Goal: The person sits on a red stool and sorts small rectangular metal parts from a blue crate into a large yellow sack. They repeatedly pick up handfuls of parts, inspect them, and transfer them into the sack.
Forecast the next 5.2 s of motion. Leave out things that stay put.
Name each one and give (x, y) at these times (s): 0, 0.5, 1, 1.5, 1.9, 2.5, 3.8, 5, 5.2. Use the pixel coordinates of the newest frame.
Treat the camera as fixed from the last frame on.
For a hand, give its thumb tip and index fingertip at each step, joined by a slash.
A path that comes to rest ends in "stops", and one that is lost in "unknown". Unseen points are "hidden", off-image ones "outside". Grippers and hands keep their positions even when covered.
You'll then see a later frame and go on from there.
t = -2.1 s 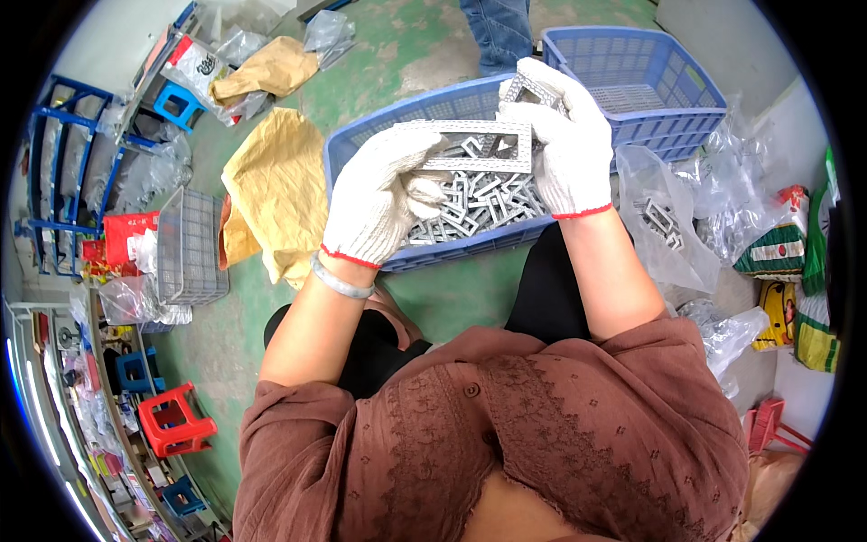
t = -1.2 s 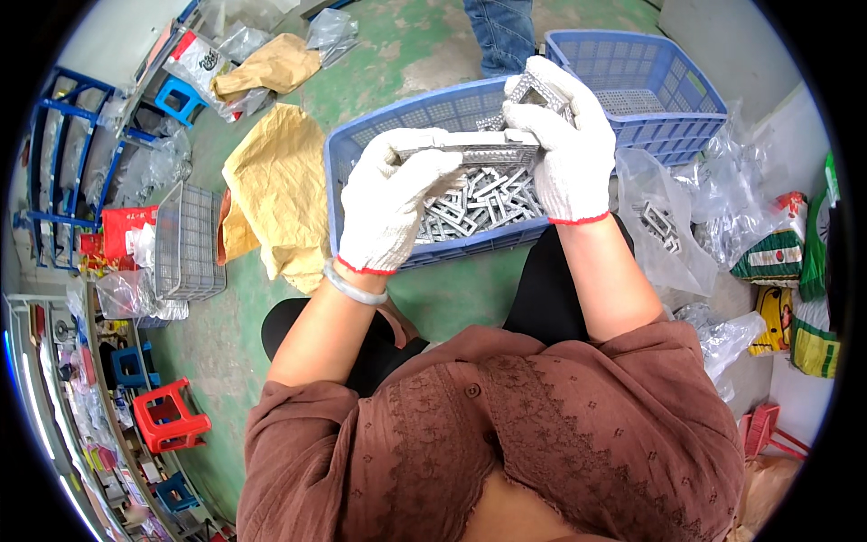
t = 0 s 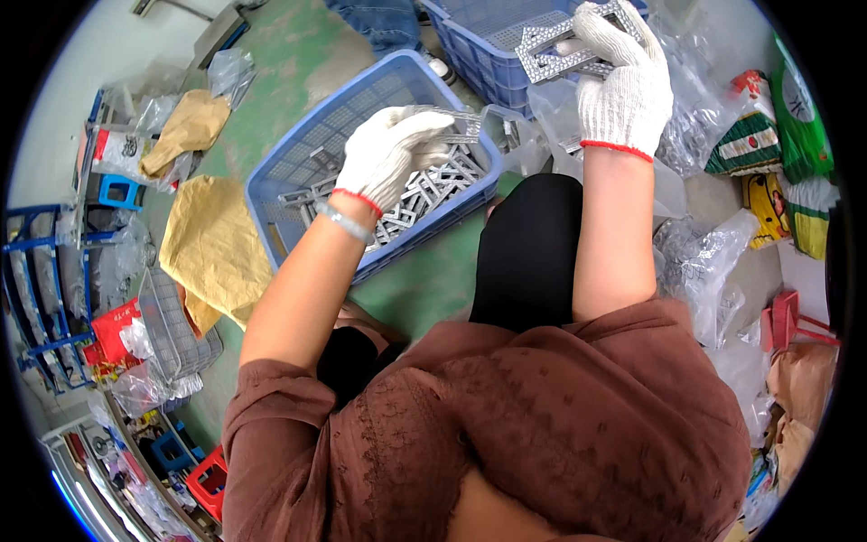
rectangular metal frame: (558, 51) (566, 49) (564, 46) (461, 64) (331, 166) (271, 235) (264, 219) (229, 245) (217, 255)
rectangular metal frame: (610, 30) (617, 35) (612, 33) (513, 51) (373, 152) (308, 244) (338, 234) (286, 227) (276, 231)
left hand: (435, 117)/(437, 115) (485, 144)/(492, 140) (496, 119)/(490, 117) (397, 62)/(450, 87) (353, 213)/(294, 148) (273, 258)/(275, 227) (251, 235)/(262, 225) (265, 264)/(247, 240) (262, 278)/(231, 246)
right hand: (595, 20)/(617, 16) (607, 24)/(615, 3) (610, 26)/(613, 1) (490, 22)/(480, 7) (339, 106)/(332, 102) (286, 184)/(271, 194) (307, 134)/(295, 165) (307, 214)/(294, 180) (308, 208)/(288, 170)

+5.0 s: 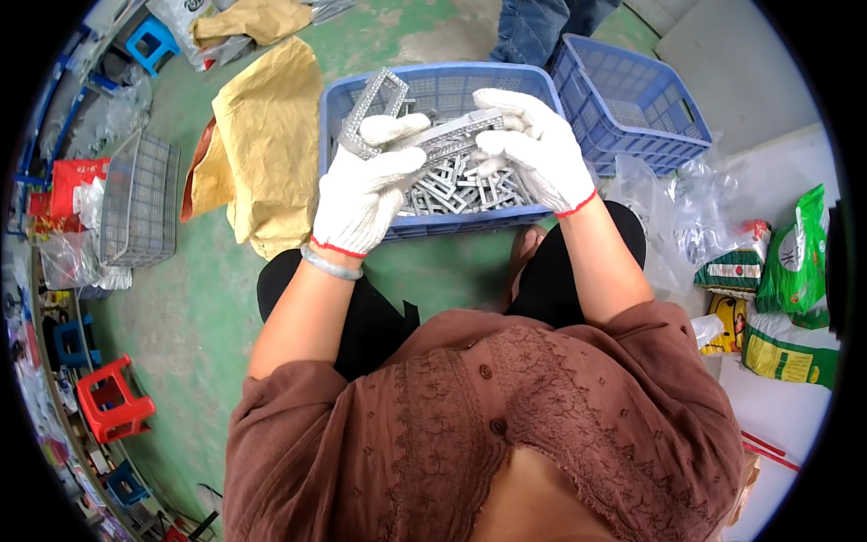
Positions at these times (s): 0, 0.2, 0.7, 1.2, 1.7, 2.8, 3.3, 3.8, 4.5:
yellow woven sack: (264, 142) (264, 142) (264, 142) (264, 142) (264, 142) (264, 142) (260, 181) (263, 172) (252, 156)
rectangular metal frame: (374, 112) (363, 111) (375, 111) (286, 139) (218, 170) (206, 78) hidden hidden hidden
rectangular metal frame: (454, 137) (451, 132) (452, 138) (451, 147) (246, 164) (217, 82) hidden hidden hidden
left hand: (407, 156)/(398, 121) (402, 167)/(389, 112) (410, 173)/(405, 120) (443, 181)/(420, 159) (237, 185)/(237, 164) (215, 81)/(216, 86) (253, 147)/(256, 133) (198, 204)/(170, 183) (134, 149)/(142, 151)
right hand: (488, 140)/(477, 104) (495, 136)/(487, 94) (498, 138)/(486, 97) (485, 144)/(476, 107) (401, 153)/(397, 104) (241, 125)/(230, 77) (293, 178)/(285, 168) (287, 165)/(282, 159) (287, 108)/(287, 49)

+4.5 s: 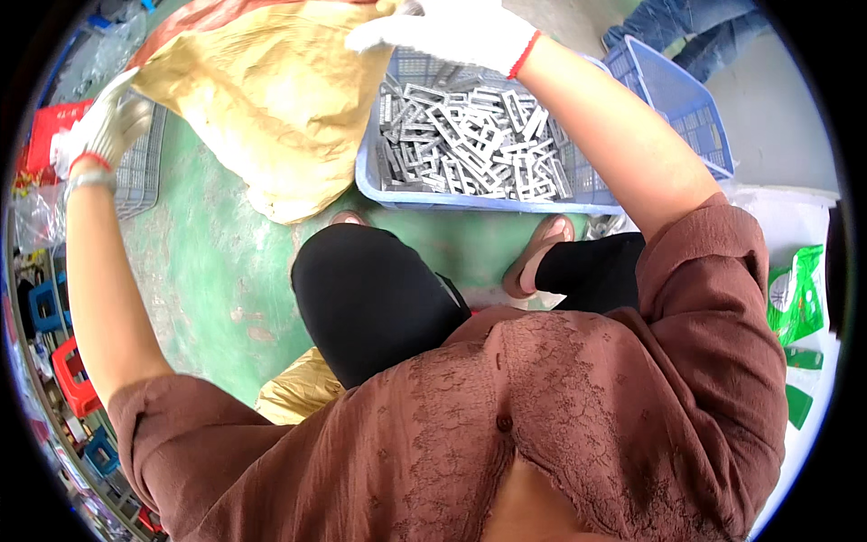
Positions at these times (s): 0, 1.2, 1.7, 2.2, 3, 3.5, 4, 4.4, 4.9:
yellow woven sack: (271, 95) (293, 54) stops
rectangular metal frame: hidden hidden hidden hidden (502, 123) (551, 162) (576, 125) (571, 109) (559, 99)
rectangular metal frame: hidden hidden hidden hidden (494, 93) (551, 84) (593, 89) (587, 95) (587, 108)
left hand: (120, 81)/(131, 84) (455, 149)/(433, 115) (460, 156)/(445, 118) (464, 152)/(445, 118) (466, 147)/(438, 134) (548, 68)/(499, 35) (551, 140)/(572, 96) (553, 126)/(559, 86) (545, 115)/(536, 89)
right hand: (361, 40)/outside (475, 152)/(499, 136) (471, 152)/(493, 139) (461, 158)/(477, 137) (503, 104)/(498, 105) (577, 116)/(555, 101) (616, 91)/(595, 84) (633, 86)/(589, 71) (615, 90)/(587, 91)

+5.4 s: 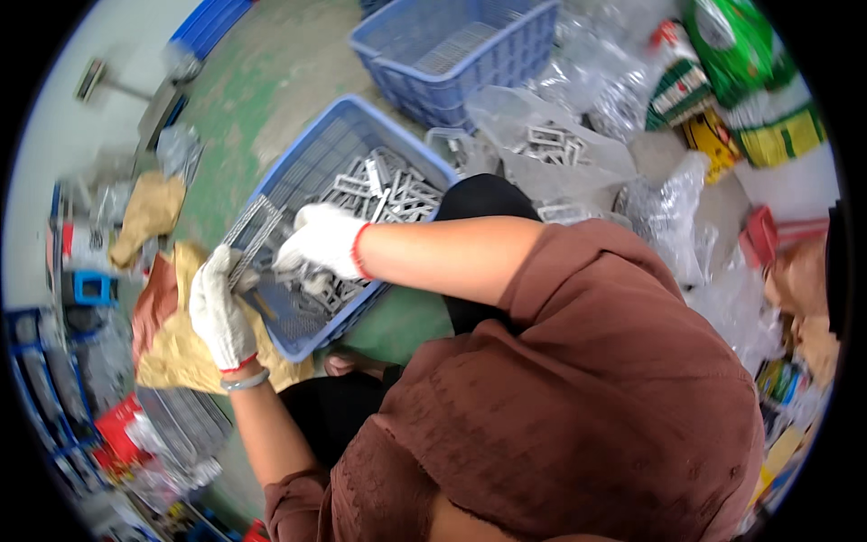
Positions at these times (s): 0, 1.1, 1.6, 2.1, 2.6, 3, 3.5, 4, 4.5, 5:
rectangular metal frame: (252, 240) (262, 207) (262, 261) (264, 269) (264, 273) (277, 294) (299, 306) stops
rectangular metal frame: hidden (249, 169) (274, 198) (298, 226) (294, 213) (286, 222) (275, 236) (285, 253) (284, 260) (280, 261)
left hand: (217, 262)/(229, 247) (183, 162)/(191, 155) (249, 279)/(242, 255) (235, 286)/(228, 261) (236, 289)/(229, 266) (256, 292)/(217, 243) (266, 307)/(219, 252) (267, 302)/(243, 265) stops
right hand: (279, 261)/(286, 258) (262, 196)/(262, 191) (291, 285)/(257, 241) (262, 208)/(265, 199) (271, 154)/(279, 167) (270, 159)/(273, 187) (266, 180)/(257, 187) (268, 158)/(255, 186) (264, 154)/(254, 178) (262, 176)/(249, 184)

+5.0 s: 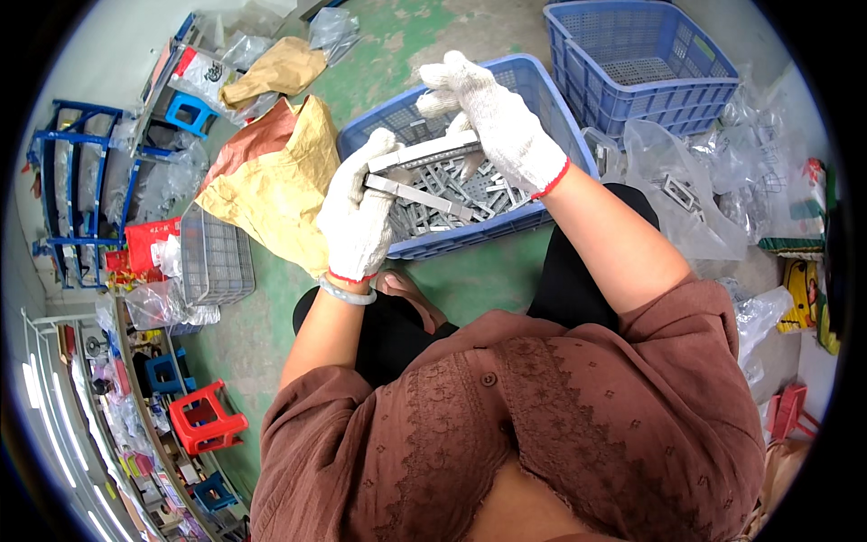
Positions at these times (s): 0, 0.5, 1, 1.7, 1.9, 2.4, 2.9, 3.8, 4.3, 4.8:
rectangular metal frame: (420, 198) (412, 198) (392, 191) (358, 180) (258, 142) hidden hidden hidden hidden hidden
left hand: (389, 176)/(380, 140) (383, 177)/(376, 138) (362, 176)/(358, 148) (321, 174)/(317, 144) (230, 150)/(226, 131) (248, 177)/(246, 175) (288, 186)/(276, 167) (369, 218)/(369, 200) (376, 218)/(373, 207) (398, 191)/(393, 186)
right hand: (455, 69)/(426, 74) (424, 109)/(420, 109) (685, 142)/(692, 146) (682, 182)/(696, 181) (657, 154)/(670, 148) (553, 128)/(569, 109) (485, 170)/(495, 156) (465, 223)/(481, 210) (464, 217)/(470, 216) (457, 150)/(446, 142)

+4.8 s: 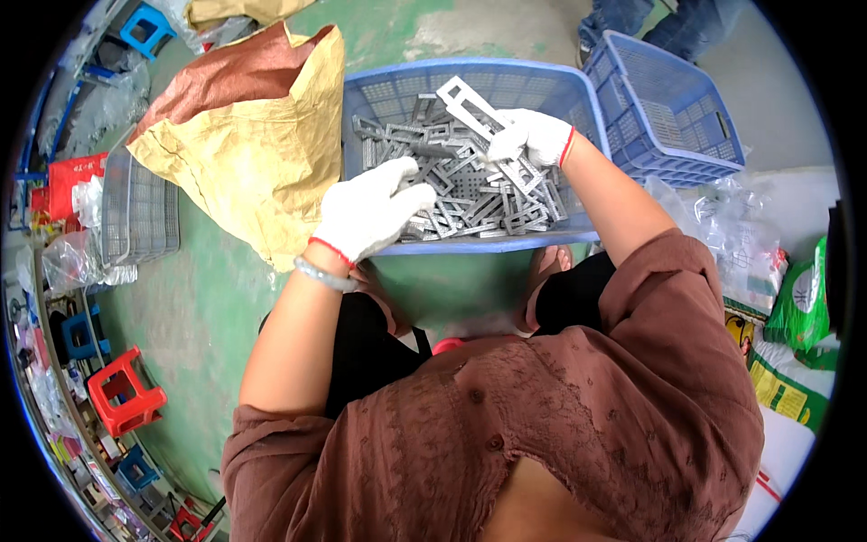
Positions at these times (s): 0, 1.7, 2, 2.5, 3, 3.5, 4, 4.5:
rectangular metal frame: (518, 169) (484, 168) (468, 179) (432, 200) (438, 226) (459, 229) (443, 220) (438, 228)
rectangular metal frame: (477, 125) (569, 136) (555, 136) (490, 164) (488, 170) (474, 184) (484, 194) (473, 191)
rectangular metal frame: (470, 106) (573, 89) (562, 88) (487, 128) (481, 141) (473, 162) (478, 146) (491, 141)
left hand: (432, 195)/(413, 179) (481, 190)/(511, 160) (484, 188)/(497, 153) (418, 137)/(451, 127) (416, 150)/(475, 129) (439, 151)/(486, 148) (409, 165)/(453, 152) (398, 172)/(457, 149)
right hand: (491, 153)/(474, 136) (573, 141)/(538, 94) (551, 153)/(523, 111) (477, 217)/(483, 156) (481, 217)/(493, 144) (480, 203)/(475, 171) (531, 163)/(496, 166) (547, 154)/(508, 143)

